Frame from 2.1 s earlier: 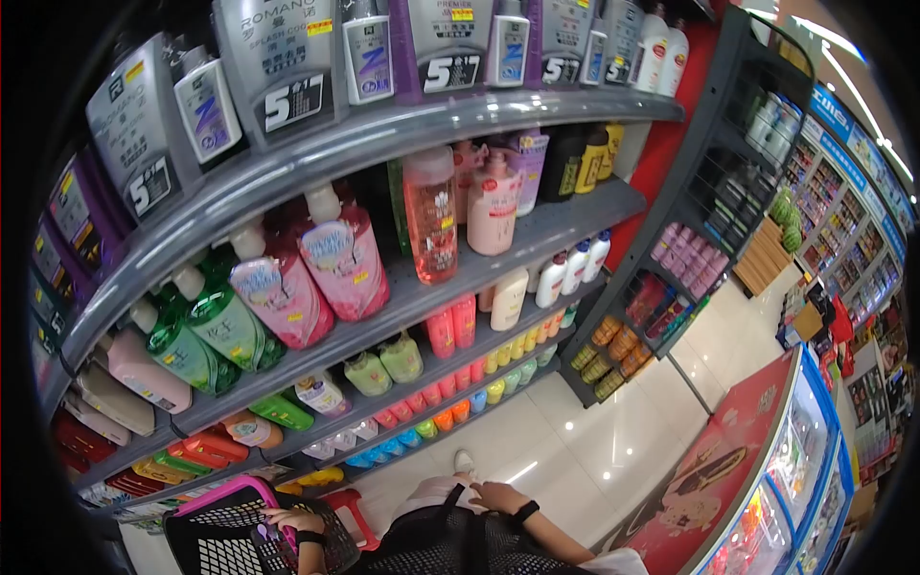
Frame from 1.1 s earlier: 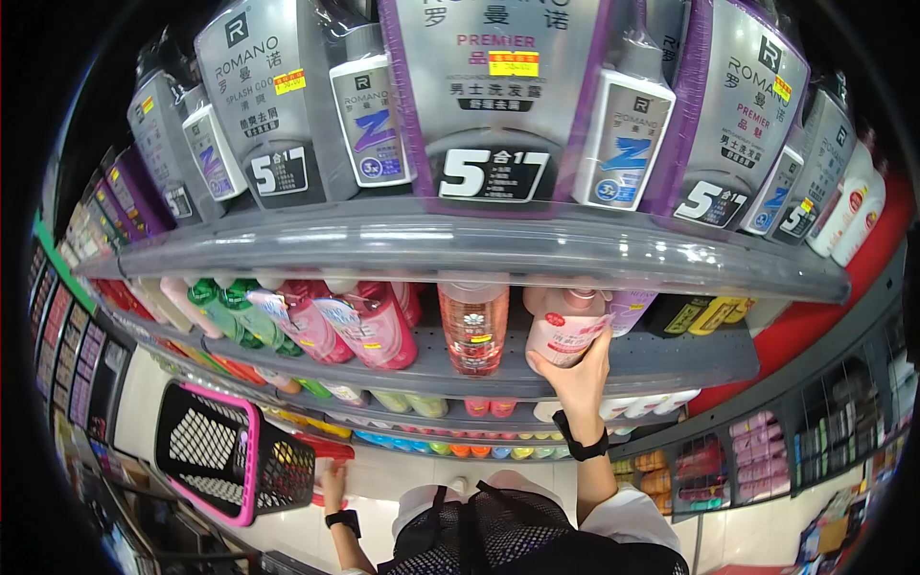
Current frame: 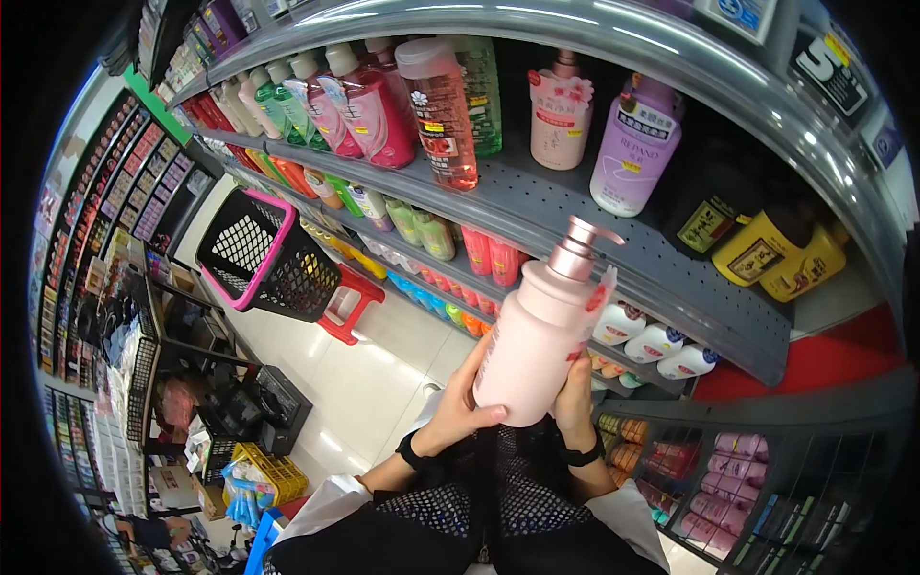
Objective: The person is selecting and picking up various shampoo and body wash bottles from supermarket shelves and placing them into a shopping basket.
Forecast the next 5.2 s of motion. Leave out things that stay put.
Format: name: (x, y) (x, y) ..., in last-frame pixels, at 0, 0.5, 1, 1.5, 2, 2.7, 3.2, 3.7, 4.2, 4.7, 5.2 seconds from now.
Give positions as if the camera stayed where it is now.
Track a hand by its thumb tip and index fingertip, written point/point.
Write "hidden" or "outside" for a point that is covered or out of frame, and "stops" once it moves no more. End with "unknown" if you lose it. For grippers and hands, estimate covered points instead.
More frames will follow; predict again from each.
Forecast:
pale pink pump bottle: (539, 333) (490, 325) (497, 312) (522, 319) (505, 343) (510, 366) (502, 363) (497, 357) (472, 358) (407, 365) (305, 394)
left hand: (509, 410)/(495, 328) (383, 367)/(489, 343) (499, 398)/(439, 306) (508, 403)/(474, 311) unknown
right hand: (574, 351)/(550, 316) (517, 386)/(540, 308) (481, 405)/(524, 307) (529, 384)/(530, 308) (547, 375)/(491, 350) (547, 400)/(491, 370) (543, 397)/(489, 368) (536, 386)/(489, 363) (505, 384)/(470, 361) (431, 388)/(415, 357) (314, 423)/(301, 375)

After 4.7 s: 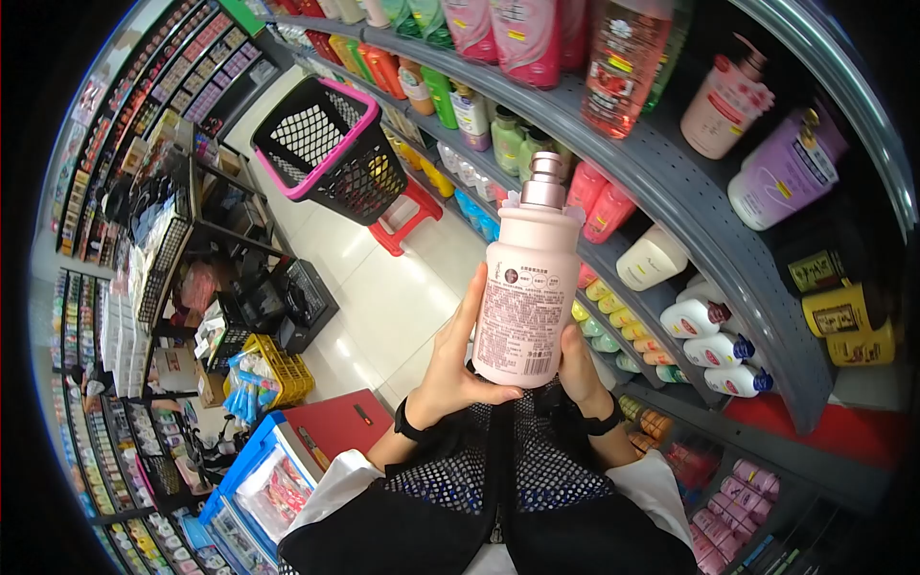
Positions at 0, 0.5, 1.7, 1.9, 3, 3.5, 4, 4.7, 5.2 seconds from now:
pale pink pump bottle: (528, 287) (372, 294) (260, 286) (239, 243) (282, 125) (324, 120) (358, 119) stops
left hand: (525, 392)/(475, 263) (343, 326)/(364, 291) (267, 296)/(272, 267) (246, 249)/(243, 226) (280, 127)/(284, 120) (324, 119)/(327, 116) (360, 115)/(364, 115) (369, 118)/(375, 113) (354, 95)/(362, 84)
right hand: (564, 322)/(535, 281) (389, 332)/(384, 271) (243, 279)/(239, 272) (228, 240)/(225, 233) (273, 122)/(286, 115) (302, 141)/(311, 133) (313, 151)/(319, 150) (328, 156)/(335, 158) (316, 148)/(324, 152)

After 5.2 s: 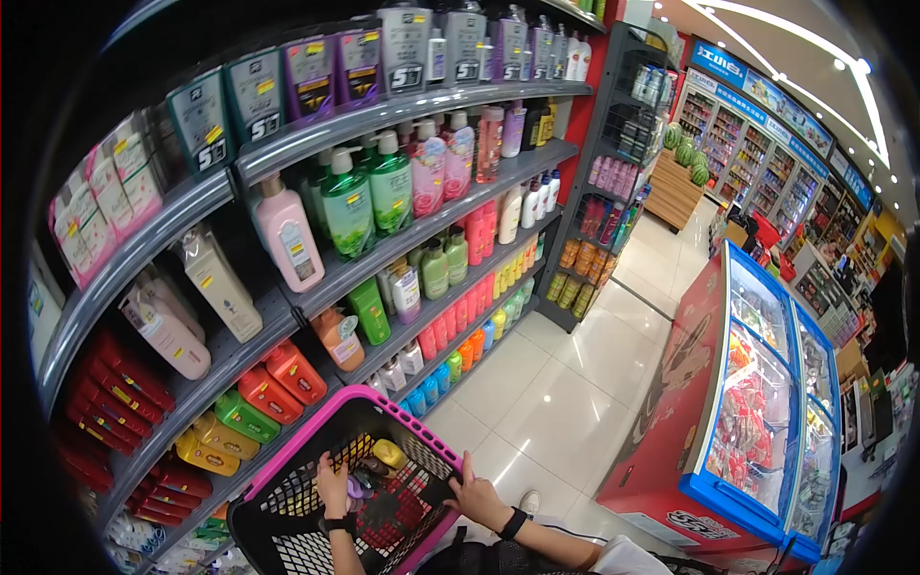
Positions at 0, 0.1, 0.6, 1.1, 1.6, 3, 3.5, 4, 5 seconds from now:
clear red pomegranate shampoo bottle: (489, 145) (489, 145) (489, 145) (489, 145) (489, 145) (485, 160) (488, 171) (534, 199) (605, 267)
left hand: (344, 463)/(326, 449) (366, 462)/(348, 446) (484, 465)/(467, 449) (463, 455)/(450, 457) (630, 435)/(623, 427) (531, 158)/(514, 139) (526, 151)/(512, 139) (542, 162)/(537, 158) (633, 228)/(632, 241)
right hand: (447, 498)/(459, 478) (457, 497)/(462, 472) (542, 488)/(535, 474) (616, 460)/(609, 448) (634, 439)/(629, 429) (558, 291)/(549, 290) unknown

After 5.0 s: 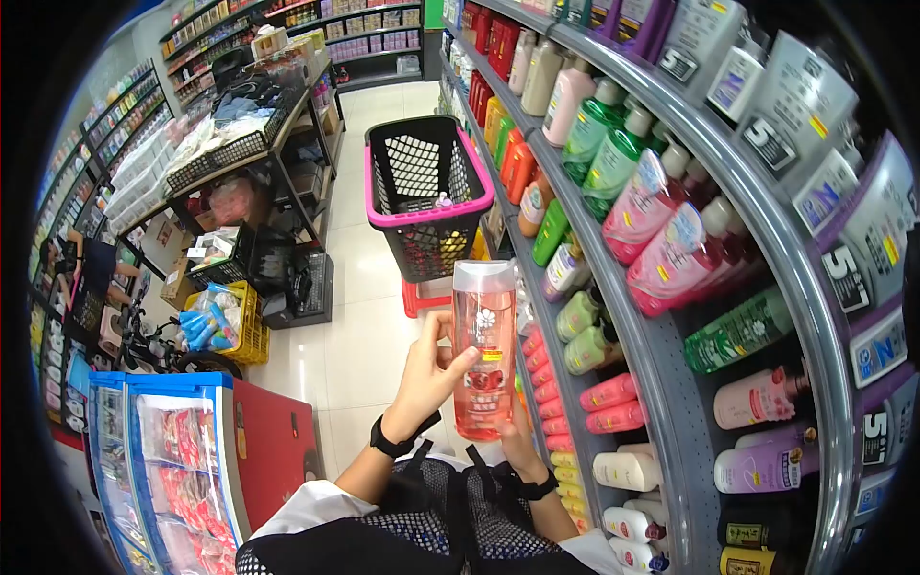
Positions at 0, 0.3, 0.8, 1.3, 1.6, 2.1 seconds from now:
clear red pomegranate shampoo bottle: (484, 351) (413, 314) (307, 284) (308, 258) (321, 201) (368, 146)
left hand: (479, 344)/(460, 316) (390, 286)/(386, 282) (288, 260)/(292, 274) (294, 243)/(300, 255) (307, 188)/(313, 202) (364, 119)/(371, 128)
right hand: (488, 413)/(490, 373) (424, 365)/(422, 337) (316, 302)/(313, 301) (315, 255)/(308, 270) (327, 197)/(319, 208) (372, 150)/(373, 154)

